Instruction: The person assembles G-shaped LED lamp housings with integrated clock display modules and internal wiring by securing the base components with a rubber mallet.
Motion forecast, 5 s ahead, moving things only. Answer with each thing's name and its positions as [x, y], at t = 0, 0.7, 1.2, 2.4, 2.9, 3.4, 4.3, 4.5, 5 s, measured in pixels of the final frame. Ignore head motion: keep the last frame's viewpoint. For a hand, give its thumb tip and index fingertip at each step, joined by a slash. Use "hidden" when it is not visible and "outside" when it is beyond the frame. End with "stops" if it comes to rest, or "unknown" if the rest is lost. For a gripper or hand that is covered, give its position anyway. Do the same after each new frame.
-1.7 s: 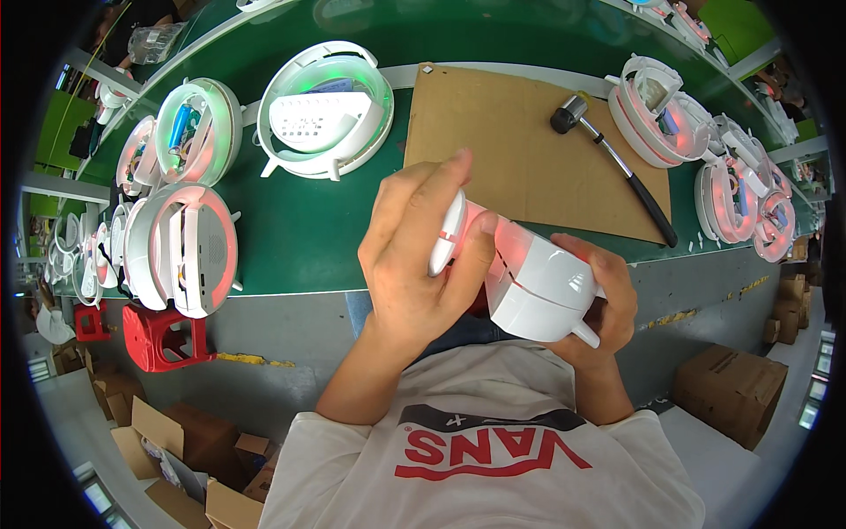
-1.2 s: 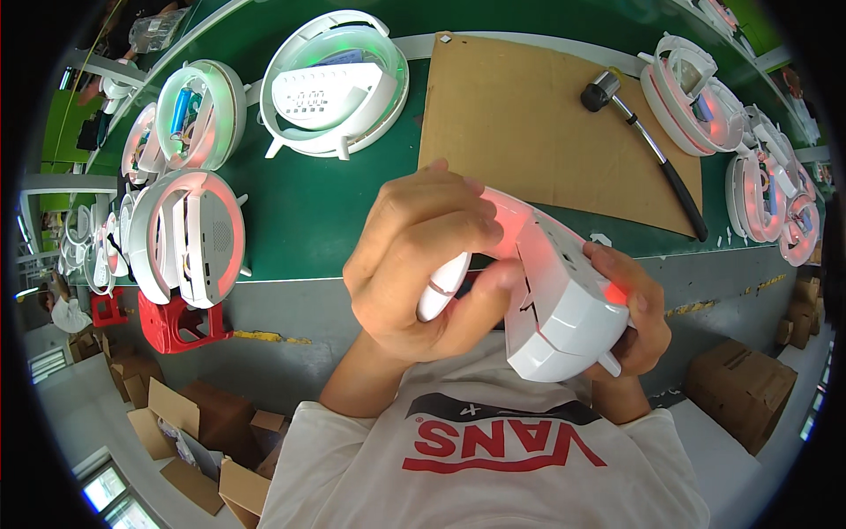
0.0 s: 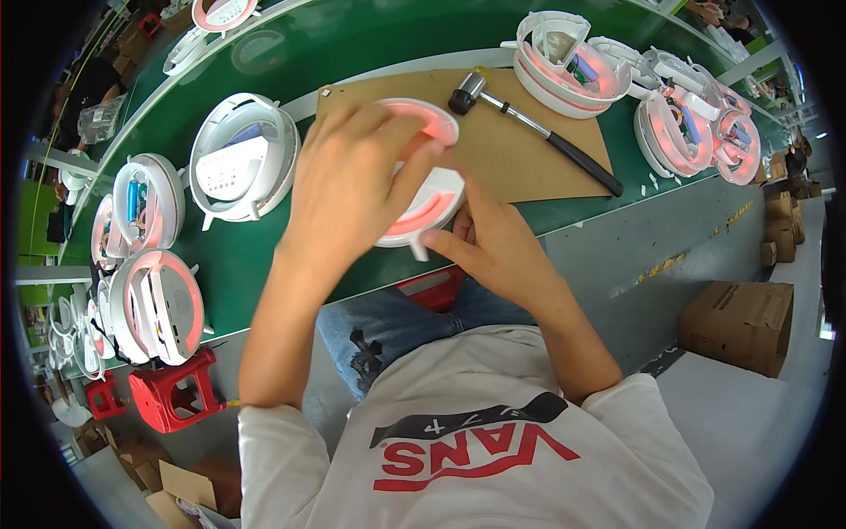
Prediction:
white G-shaped LED clock lamp: [412, 179] [383, 142] [387, 125] [398, 118] [411, 113] [409, 118] [427, 133] [429, 133] [418, 138]
rubber mallet with black grip: [531, 124] [518, 135] [551, 179] [525, 171] [518, 185] [508, 202] [573, 178] [570, 185] [550, 198]
left hand: [427, 153]/[424, 135] [395, 125]/[385, 119] [416, 171]/[405, 125] [393, 172]/[413, 118] [401, 173]/[418, 121] [421, 181]/[408, 112] [413, 194]/[418, 159] [418, 192]/[421, 158] [373, 187]/[397, 143]
right hand: [440, 225]/[460, 178] [565, 198]/[563, 162] [599, 245]/[589, 208] [582, 265]/[576, 218] [589, 275]/[579, 225] [571, 291]/[564, 238] [619, 299]/[619, 238] [600, 309]/[607, 253] [610, 290]/[603, 239]

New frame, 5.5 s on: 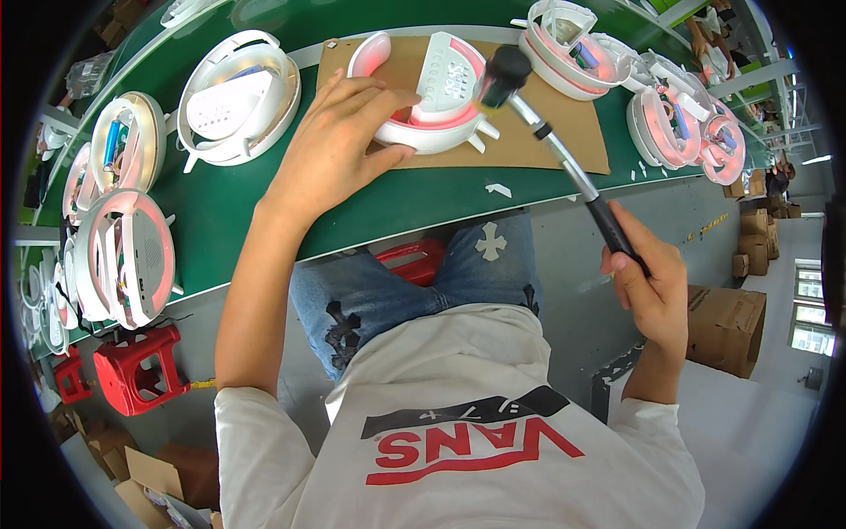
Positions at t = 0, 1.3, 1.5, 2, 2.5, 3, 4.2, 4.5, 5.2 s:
white G-shaped LED clock lamp: [423, 93] [438, 98] [442, 98] [445, 100] [448, 101] [440, 94] [459, 119] [454, 156] [449, 174]
rubber mallet with black grip: [563, 157] [648, 150] [529, 181] [543, 176] [530, 193] [580, 149] [458, 42] stops
left hand: [403, 148]/[414, 100] [404, 157]/[415, 124] [412, 164]/[422, 129] [406, 166]/[429, 117] [410, 164]/[419, 117] [403, 161]/[415, 120] [402, 289]/[298, 83] [430, 285]/[360, 139] [427, 281]/[372, 159]
right hand: [618, 255]/[614, 202] [642, 283]/[651, 218] [584, 281]/[581, 230] [604, 271]/[596, 221] [586, 295]/[590, 241] [603, 244]/[610, 198] [516, 186]/[500, 97] [515, 230]/[516, 115] [561, 230]/[518, 128]

